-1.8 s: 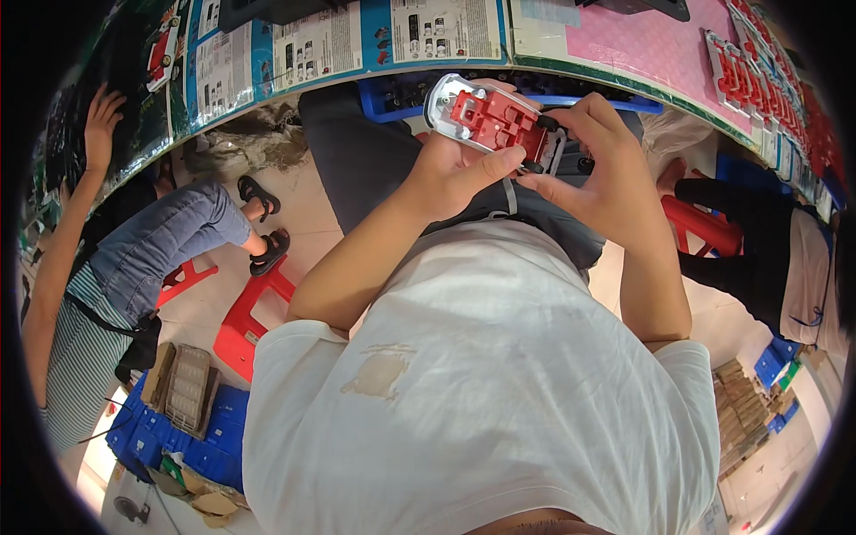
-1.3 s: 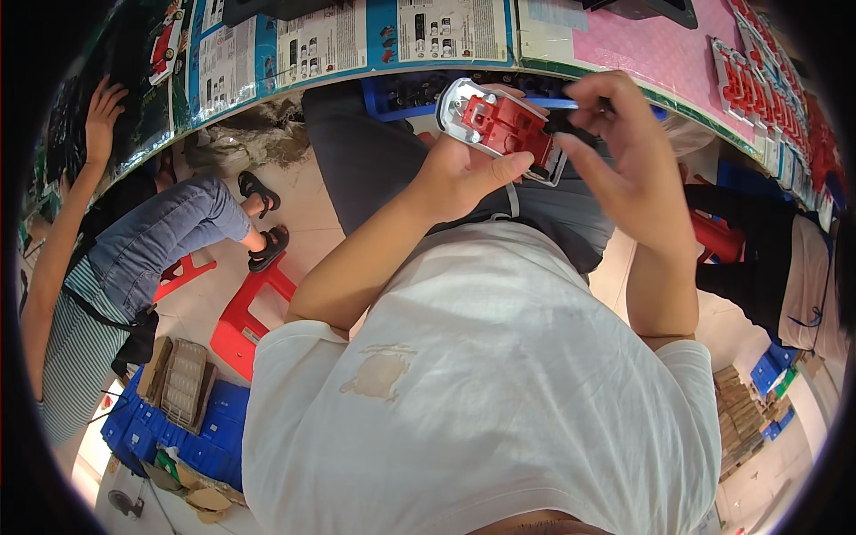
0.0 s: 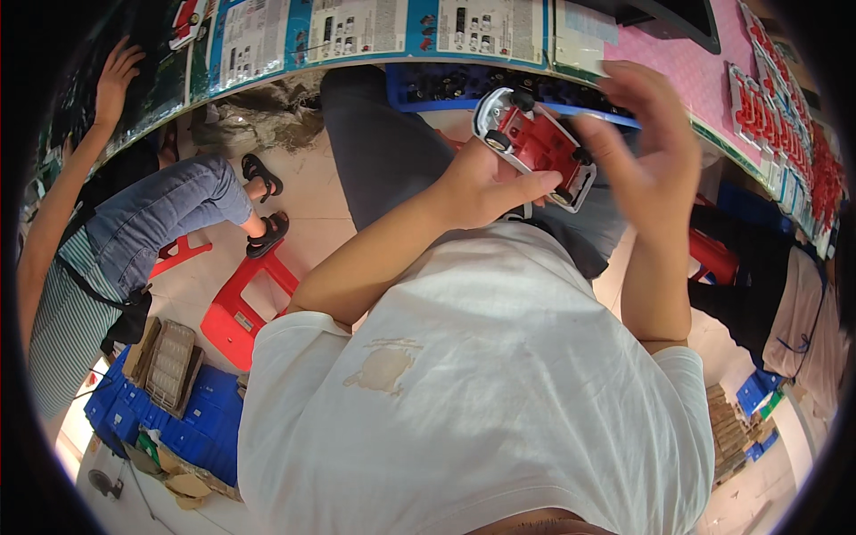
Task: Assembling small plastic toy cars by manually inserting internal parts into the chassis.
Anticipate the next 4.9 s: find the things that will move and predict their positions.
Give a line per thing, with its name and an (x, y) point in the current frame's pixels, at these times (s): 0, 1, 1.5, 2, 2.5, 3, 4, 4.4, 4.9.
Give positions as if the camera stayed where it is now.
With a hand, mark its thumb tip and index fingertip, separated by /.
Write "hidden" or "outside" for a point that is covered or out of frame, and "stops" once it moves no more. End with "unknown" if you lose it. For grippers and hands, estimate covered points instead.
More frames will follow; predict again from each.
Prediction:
red and white toy car: (535, 150) outside outside stops
red and white toy car: (741, 102) (741, 102) (741, 102) (737, 122) (583, 123) (590, 117) (548, 130) (544, 122) (541, 115)
axle with black wheels: hidden hidden hidden hidden outside (731, 34) (576, 134) (570, 130) (580, 130)
axle with black wheels: hidden hidden hidden hidden hidden hidden hidden outside (597, 68)
left hand: (552, 186)/(556, 130) outside (207, 4)/(188, 22) (593, 153)/(598, 135) (589, 162)/(589, 112) (598, 148)/(584, 98) (562, 159)/(551, 103) (557, 148)/(547, 98) (569, 156)/(560, 101)
right hand: (584, 122)/(607, 73) (677, 93)/(680, 89) (719, 132)/(735, 120) (725, 169)/(740, 167) (697, 10)/outside (725, 46)/(723, 40) (650, 100)/(662, 67) outside (601, 57)/(603, 57)

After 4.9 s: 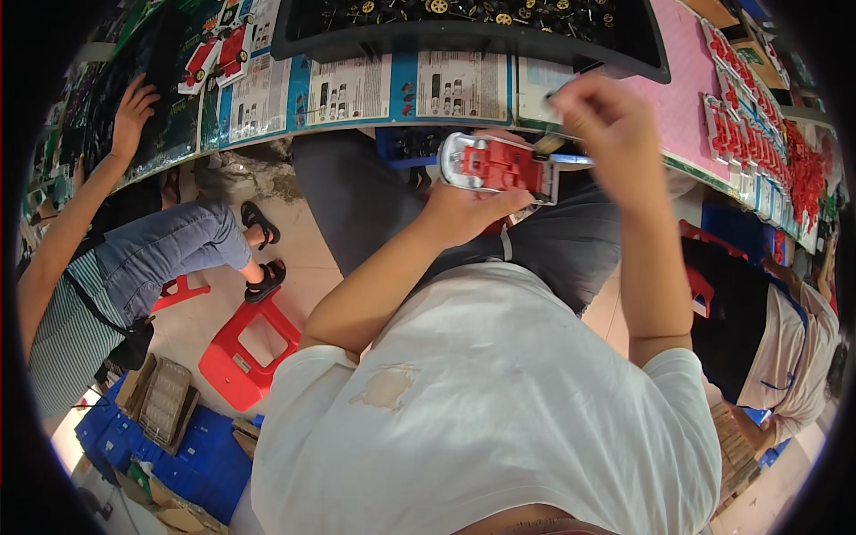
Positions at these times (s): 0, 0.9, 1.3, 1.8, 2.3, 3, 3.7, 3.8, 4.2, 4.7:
red and white toy car: (233, 48) (233, 48) (233, 48) (233, 48) (233, 48) (192, 61) (185, 67) stops
red and white toy car: (499, 167) (497, 190) (327, 110) (273, 60) (260, 52) (215, 42) stops
red and white toy car: hidden hidden (720, 127) (720, 127) (720, 127) (720, 133) (455, 155) (460, 157) (497, 176) (507, 152)
axle with black wheels: (542, 175) (532, 211) (354, 124) hidden hidden hidden hidden hidden hidden hidden
axle with black wheels: (551, 118) (472, 166) (297, 94) hidden hidden hidden hidden hidden hidden hidden
left hand: (532, 200)/(523, 150) (514, 215)/(511, 160) (315, 106)/(319, 96) (261, 41)/(258, 52) (283, 70)/(242, 77) (235, 54)/(202, 67) (456, 163)/(472, 125) (466, 165)/(478, 135) (505, 180)/(510, 161) (519, 158)/(526, 138)
right hand: (553, 107)/(557, 106) (541, 137)/(552, 134) (668, 125)/(671, 132) (664, 123)/(667, 127) (717, 150)/(728, 150) (721, 155)/(731, 155) (679, 121)/(676, 123) (683, 76)/(688, 67) (641, 19)/(639, 10) (660, 120)/(664, 118)

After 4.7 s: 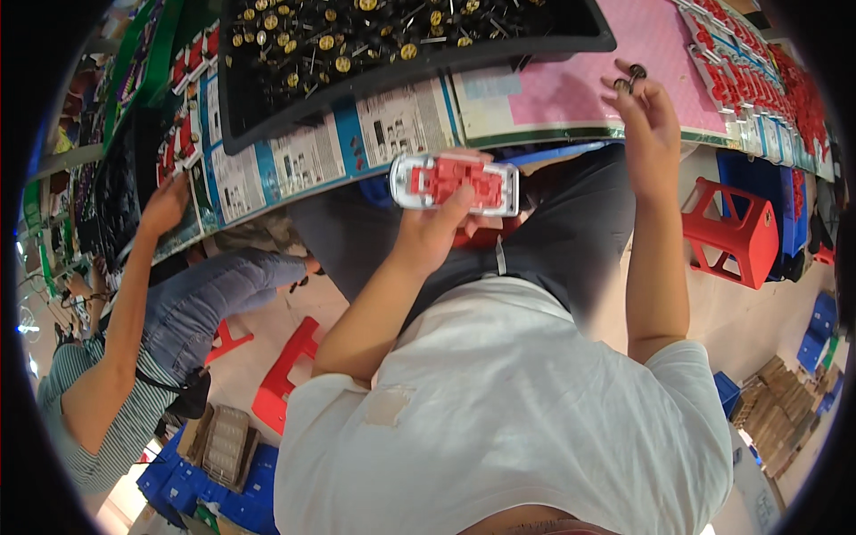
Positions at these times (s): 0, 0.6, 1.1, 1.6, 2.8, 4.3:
red and white toy car: (455, 185) (437, 199) (429, 200) (419, 209) (440, 199) (227, 141)
axle with black wheels: (629, 79) (480, 205) (474, 201) (467, 202) (494, 185) hidden
axle with black wheels: hidden hidden hidden hidden (445, 183) (215, 121)
left hand: (465, 188)/(478, 160) (458, 201)/(462, 171) (455, 202)/(456, 171) (436, 213)/(451, 178) (486, 227)/(477, 185) (219, 132)/(230, 140)
right hand: (621, 94)/(625, 89) (488, 230)/(493, 187) (483, 231)/(479, 176) (565, 68)/(570, 20) (456, 218)/(465, 170) (558, 82)/(568, 84)

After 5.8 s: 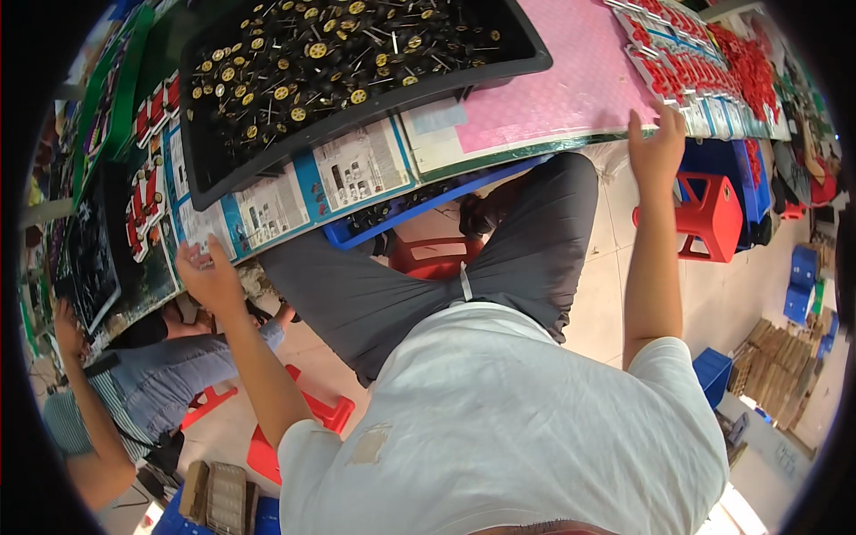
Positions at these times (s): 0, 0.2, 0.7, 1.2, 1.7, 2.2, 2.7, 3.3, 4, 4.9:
red and white toy car: (649, 76) (648, 74) (499, 216) (382, 167) (382, 163) (386, 161) (388, 164) (386, 169) (393, 228) (393, 222)
axle with black wheels: hidden hidden hidden hidden hidden outside (573, 0) (611, 27) (446, 216) (434, 216)
bunch of black wheel axles: hidden hidden hidden outside outside (552, 18) (553, 31) stops
left hand: (211, 236)/(188, 242) (253, 213)/(240, 205) (508, 222)/(505, 170) (399, 172)/(386, 145) (397, 175)/(382, 148) (405, 169)/(390, 144) (419, 171)/(402, 142) (419, 172)/(404, 146) (452, 254)/(417, 190) (427, 238)/(407, 196)
right hand: (637, 115)/(651, 104) (654, 104)/(665, 94) (576, 228)/(581, 231) outside outside (523, 2)/outside (574, 10)/outside (617, 33)/(610, 28) (455, 251)/(453, 198) (488, 58)/(495, 48)

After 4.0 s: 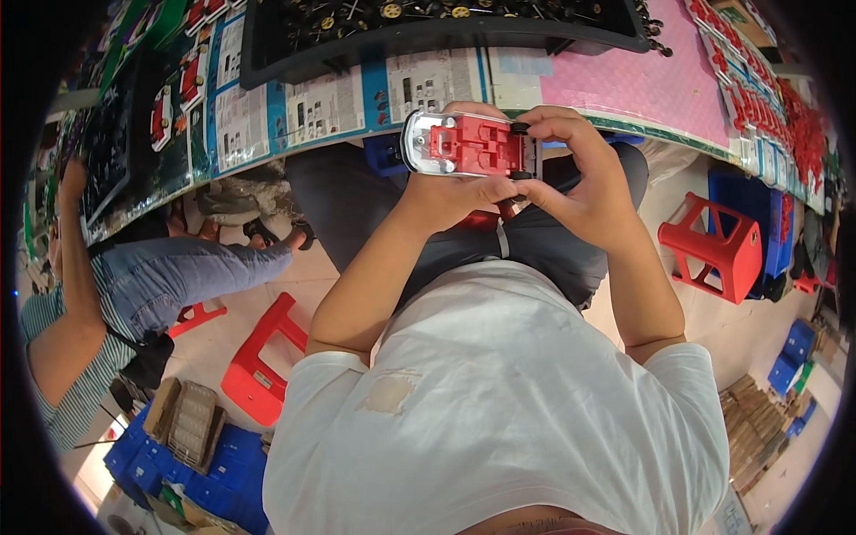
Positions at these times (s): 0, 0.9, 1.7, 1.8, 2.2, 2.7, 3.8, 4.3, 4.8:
red and white toy car: (468, 144) (455, 148) (468, 156) (464, 163) (478, 165) (470, 172) (429, 153) (427, 160) (362, 164)
axle with black wheels: (519, 151) (495, 155) (518, 163) (521, 165) (536, 170) hidden hidden hidden hidden
axle with black wheels: hidden hidden (481, 117) (461, 129) (454, 158) (451, 175) (418, 148) (417, 157) hidden
left hand: (522, 189)/(495, 118) (484, 175)/(471, 129) (499, 181)/(490, 135) (504, 196)/(496, 141) (525, 216)/(514, 159) (520, 229)/(506, 166) (472, 207)/(464, 155) (471, 212)/(459, 152) (387, 189)/(399, 162)
right hand: (518, 191)/(533, 135) (578, 27)/(586, 20) (481, 147)/(505, 119) (466, 161)/(496, 131) (466, 195)/(484, 141) (459, 216)/(463, 146) (421, 181)/(426, 113) (420, 187)/(427, 124) (388, 199)/(400, 162)

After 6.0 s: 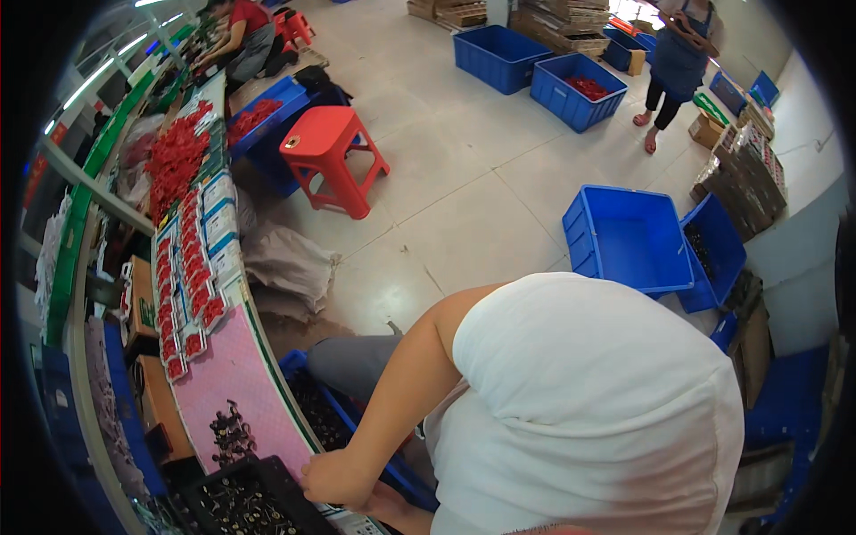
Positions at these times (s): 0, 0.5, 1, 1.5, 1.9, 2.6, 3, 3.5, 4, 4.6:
right hand: (353, 498)/(329, 491) (373, 532)/(338, 524) (296, 427)/(292, 422) (304, 425)/(301, 424) (293, 420)/(293, 418) (293, 417)/(286, 415) (236, 382)/(220, 374) (292, 391)/(292, 394) (260, 394)/(256, 396) (347, 410)/(343, 413)

